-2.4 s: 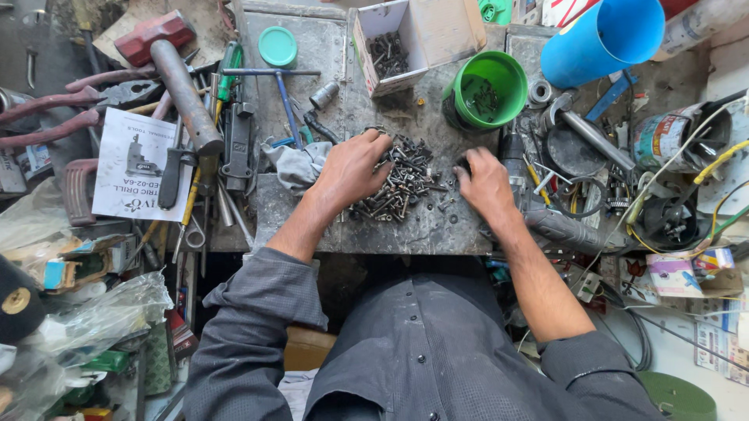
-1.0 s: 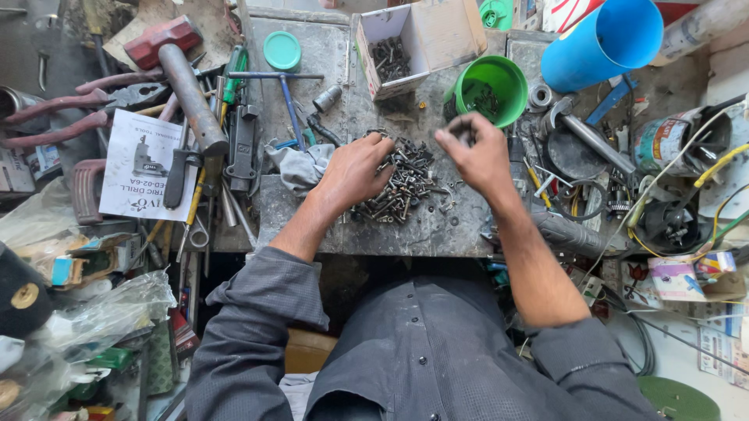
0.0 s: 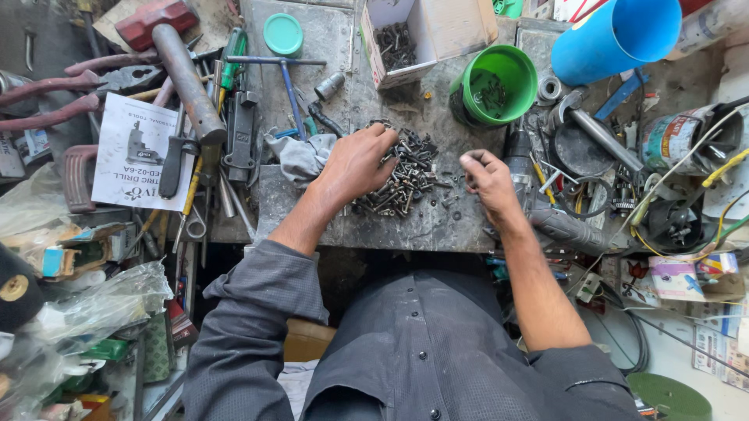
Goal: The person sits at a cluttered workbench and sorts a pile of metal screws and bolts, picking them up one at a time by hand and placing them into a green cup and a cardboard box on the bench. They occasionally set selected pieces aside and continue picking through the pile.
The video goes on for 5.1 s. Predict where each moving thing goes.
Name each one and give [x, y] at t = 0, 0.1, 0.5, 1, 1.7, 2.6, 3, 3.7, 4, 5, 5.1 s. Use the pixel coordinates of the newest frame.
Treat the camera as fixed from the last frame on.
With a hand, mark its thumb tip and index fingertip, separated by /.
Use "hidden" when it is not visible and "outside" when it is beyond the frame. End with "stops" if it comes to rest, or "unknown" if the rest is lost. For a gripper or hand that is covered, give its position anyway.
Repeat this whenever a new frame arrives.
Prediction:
handful of small dark nuts: hidden [480, 166] hidden hidden hidden [598, 75] [656, 24] hidden hidden hidden hidden
left hand: [395, 163]/[388, 145] [394, 162]/[387, 145] [394, 162]/[388, 144] [394, 161]/[387, 144] [394, 163]/[385, 146] [405, 149]/[400, 131] [400, 155]/[394, 136] [395, 162]/[388, 144] [392, 165]/[386, 149] stops
right hand: [461, 156]/[459, 157] [482, 158]/[476, 153] [447, 175]/[448, 169] [492, 128]/[497, 115] [483, 173]/[480, 175] [682, 44]/[598, 54] outside/[668, 21] [427, 193]/[428, 180] [450, 191]/[452, 180] [431, 196]/[434, 185] [425, 193]/[428, 183]

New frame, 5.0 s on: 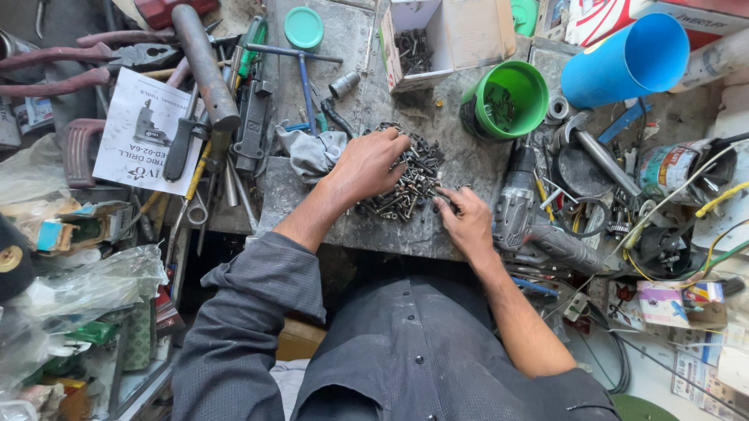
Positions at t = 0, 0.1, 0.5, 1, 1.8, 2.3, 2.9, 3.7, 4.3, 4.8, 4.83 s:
right hand: [438, 202]/[442, 192] [432, 199]/[437, 190] [438, 202]/[442, 196] [453, 198]/[444, 196] [448, 92]/[459, 72] [427, 202]/[429, 194] [454, 172]/[446, 168] [454, 181]/[460, 177] [453, 65]/[464, 50] [434, 202]/[447, 182] [437, 202]/[449, 183]

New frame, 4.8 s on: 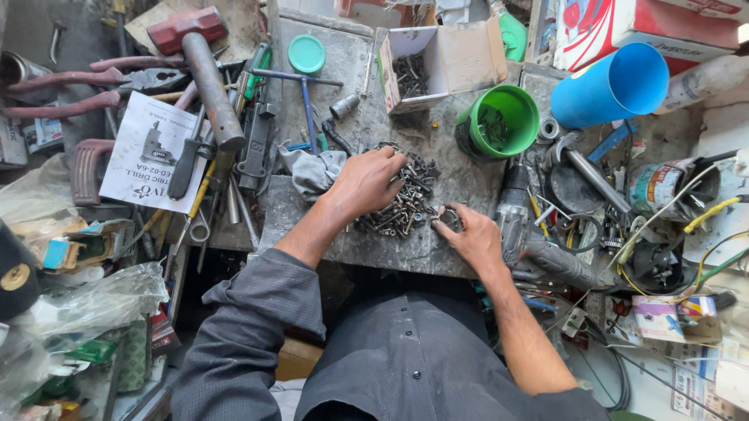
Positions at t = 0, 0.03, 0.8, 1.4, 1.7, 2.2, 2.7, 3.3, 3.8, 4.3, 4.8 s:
small silver screw with fitting: [438, 212] [440, 214] [460, 217] [458, 217] [458, 219] [457, 221] [540, 183] [649, 134] [570, 112] hidden hidden
left hand: [400, 184]/[395, 168] [401, 185]/[395, 169] [444, 220]/[442, 208] [454, 219]/[458, 217] [453, 214]/[460, 211] [446, 220]/[454, 214] [464, 195]/[469, 166] [457, 183]/[458, 153] [448, 182]/[447, 153] [439, 180]/[439, 152] [432, 182]/[431, 159]
right hand: [436, 224]/[447, 205] [438, 224]/[450, 206] [453, 228]/[475, 206] [456, 230]/[474, 216] [463, 233]/[471, 223] [455, 230]/[448, 228] [637, 143]/[632, 146] outside/[677, 94] [676, 95]/[594, 77] [587, 128]/[553, 117] [442, 215]/[444, 204]

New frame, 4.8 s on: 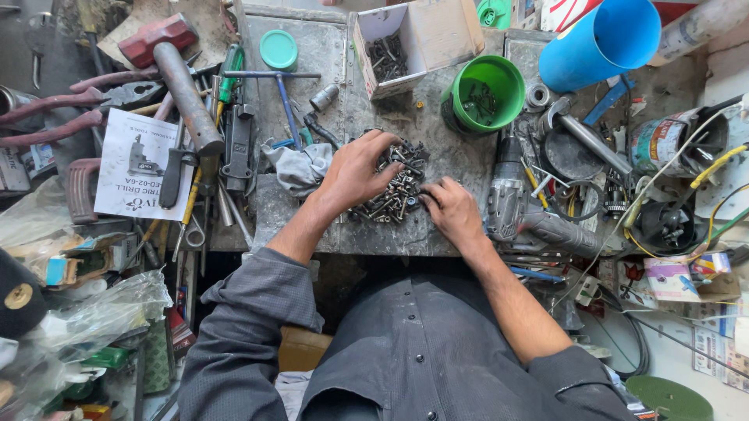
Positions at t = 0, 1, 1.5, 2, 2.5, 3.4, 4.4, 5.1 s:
left hand: [401, 168]/[398, 145] [398, 172]/[395, 148] [395, 173]/[393, 147] [394, 174]/[392, 148] [391, 177]/[389, 150] [388, 173]/[384, 148] [386, 173]/[384, 149] [384, 176]/[378, 154]
right hand: [421, 199]/[422, 188] [466, 174]/[468, 171] [480, 156]/[471, 158] [455, 186]/[458, 184] [489, 98]/[491, 80] [439, 172]/[442, 172] [421, 196]/[423, 188] [444, 185]/[437, 178]

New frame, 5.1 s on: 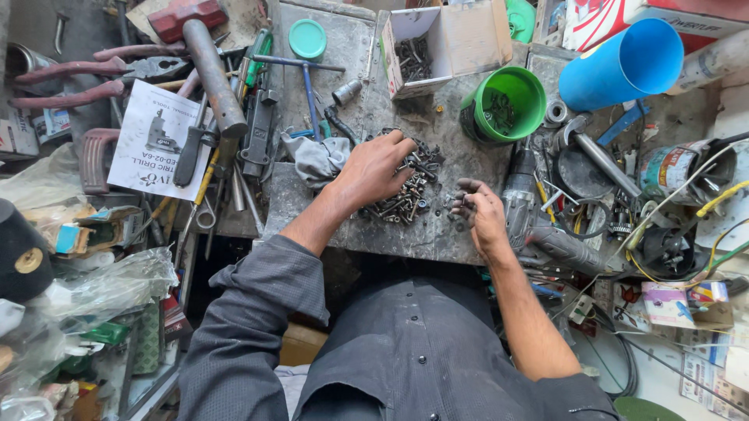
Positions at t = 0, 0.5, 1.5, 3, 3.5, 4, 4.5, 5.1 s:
long steel bolt: hidden hidden hidden [442, 178] [434, 168] [665, 51] hidden hidden
right hand: [465, 189]/[458, 181] [441, 188]/[443, 177] [564, 87]/[546, 75] [454, 172]/[449, 168] [448, 172]/[451, 170] [688, 60]/[699, 59] outside [419, 194]/[421, 180]

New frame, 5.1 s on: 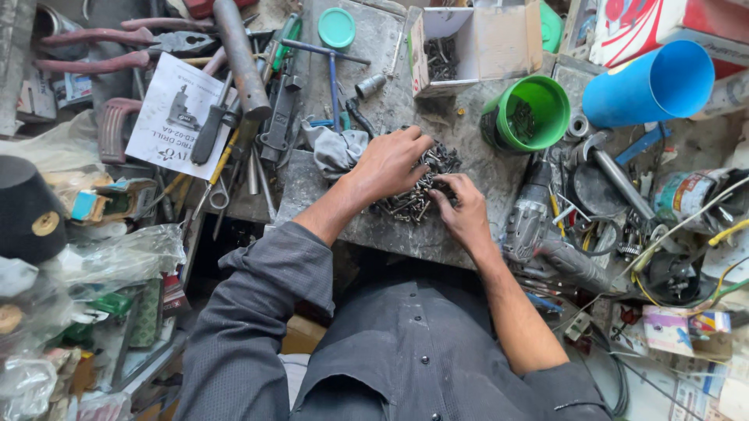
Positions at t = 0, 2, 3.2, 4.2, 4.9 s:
small bolt with nut: hidden hidden [486, 247] [578, 244] [680, 240]
right hand: [434, 194]/[437, 181] [436, 155]/[435, 146] [477, 255]/[492, 236] [574, 249]/[584, 229] [674, 234]/[683, 214]

